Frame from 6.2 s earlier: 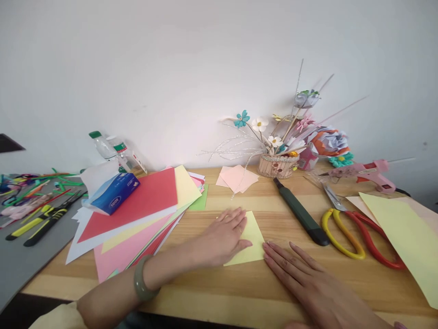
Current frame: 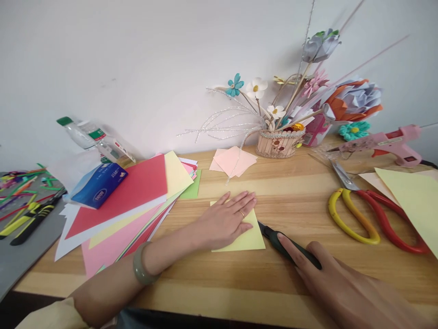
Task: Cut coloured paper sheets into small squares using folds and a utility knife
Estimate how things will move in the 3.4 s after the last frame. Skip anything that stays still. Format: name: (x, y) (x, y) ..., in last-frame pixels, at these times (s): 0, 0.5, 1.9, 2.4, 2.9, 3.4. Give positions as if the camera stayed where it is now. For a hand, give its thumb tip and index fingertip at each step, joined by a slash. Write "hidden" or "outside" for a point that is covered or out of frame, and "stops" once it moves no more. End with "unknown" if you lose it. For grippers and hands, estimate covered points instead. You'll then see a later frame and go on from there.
dark green utility knife: (287, 247) (285, 243) (270, 222) (273, 201) (286, 178) (286, 178)
folded yellow paper: (242, 231) (242, 230) (241, 231) (242, 231) (238, 227) (241, 212)
right hand: (336, 285)/(280, 239) (335, 278)/(278, 236) (311, 242)/(271, 213) (309, 217)/(276, 194) (271, 188)/(262, 178) unknown

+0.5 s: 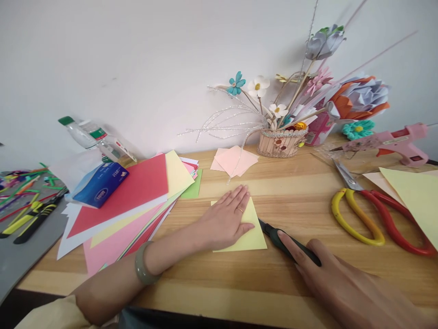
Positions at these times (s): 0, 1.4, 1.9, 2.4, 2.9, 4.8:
dark green utility knife: (287, 244) (273, 222) (276, 201) (290, 178) stops
folded yellow paper: (243, 230) (241, 230) (242, 231) (237, 228) (234, 213) (218, 194)
yellow paper square: hidden hidden hidden hidden (229, 242) (244, 211)
left hand: (255, 225)/(249, 195) (254, 225)/(249, 194) (255, 226)/(248, 194) (240, 208)/(244, 198) (232, 188)/(222, 193) (231, 210)/(224, 182)
right hand: (338, 280)/(280, 236) (314, 243)/(273, 213) (312, 217)/(278, 194) (273, 188)/(264, 178) unknown

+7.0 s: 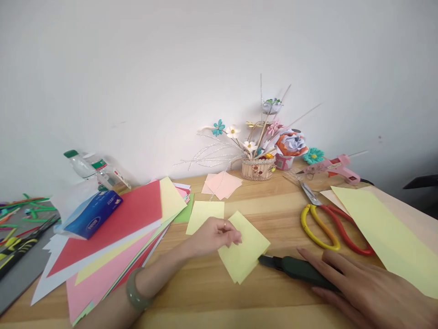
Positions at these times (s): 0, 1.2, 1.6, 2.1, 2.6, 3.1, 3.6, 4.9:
dark green utility knife: (298, 270) (299, 258) (294, 253) (290, 247) (288, 250) (281, 256) (275, 246) (269, 237)
left hand: (242, 233)/(239, 243) (259, 253)/(251, 219) unknown
right hand: (317, 284)/(303, 252) (318, 277)/(305, 244) (313, 271)/(300, 240) (308, 266)/(295, 236) (307, 267)/(295, 239) (306, 282)/(283, 249) (307, 272)/(279, 245) (309, 258)/(274, 235)

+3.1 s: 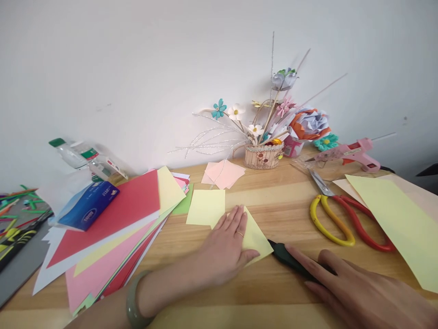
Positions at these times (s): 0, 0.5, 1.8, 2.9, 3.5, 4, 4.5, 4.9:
dark green utility knife: (296, 261) (289, 251) (278, 237) (265, 222) (268, 198) (268, 214) stops
yellow paper square: (250, 239) (250, 239) (250, 239) (250, 239) (251, 239) (249, 239) (255, 249) (253, 215)
left hand: (260, 252)/(247, 214) (258, 253)/(248, 214) (260, 253)/(248, 215) (259, 252)/(247, 215) (258, 248)/(248, 215) (251, 247)/(251, 232) (258, 252)/(257, 226) (240, 218)/(226, 188)
right hand: (315, 279)/(291, 244) (319, 270)/(288, 241) (320, 254)/(281, 228) (305, 237)/(273, 216) (287, 208)/(274, 191) (270, 231)/(264, 223) (263, 247)/(255, 231) (273, 221)/(275, 220)

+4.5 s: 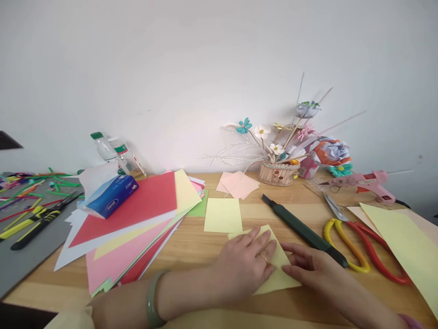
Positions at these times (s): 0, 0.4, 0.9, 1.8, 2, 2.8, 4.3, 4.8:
dark green utility knife: (302, 230) (302, 230) (302, 230) (302, 230) (302, 230) (302, 230) (269, 205) (315, 229)
folded yellow paper: (223, 215) (223, 215) (223, 215) (223, 215) (223, 215) (223, 215) (233, 223) (240, 220)
yellow paper square: (270, 261) (272, 227) (277, 203) (265, 209) (264, 208) (248, 185) stops
left hand: (273, 264)/(273, 239) (259, 228)/(244, 198) (270, 235)/(262, 231) (267, 235)/(262, 225) (264, 230)/(260, 228) (223, 198)/(226, 198) (230, 215)/(231, 219) (236, 211)/(238, 218)
right hand: (279, 260)/(269, 244) (292, 235)/(292, 236) (279, 224)/(277, 223) (271, 236)/(261, 225) (274, 235)/(263, 224) (258, 188)/(256, 187) (275, 206)/(280, 200) (323, 256)/(323, 234)

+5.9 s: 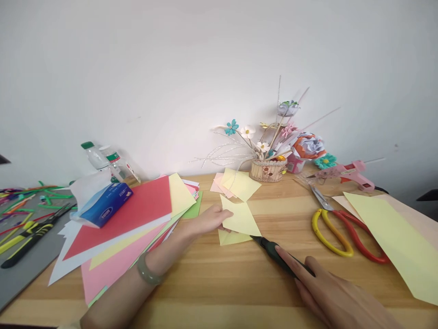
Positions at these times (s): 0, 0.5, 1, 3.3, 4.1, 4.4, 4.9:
dark green utility knife: (279, 257) (282, 258) (280, 254) (285, 252) (282, 246) (281, 242) (277, 236)
folded yellow paper: (238, 221) (245, 226) hidden hidden (244, 226) stops
left hand: (234, 214)/(237, 225) (244, 206)/(245, 199) unknown
right hand: (309, 279)/(279, 249) (304, 277)/(278, 247) (313, 282)/(277, 245) (326, 290)/(283, 247) (325, 280)/(280, 240) (320, 272)/(278, 237) (311, 257)/(276, 233)

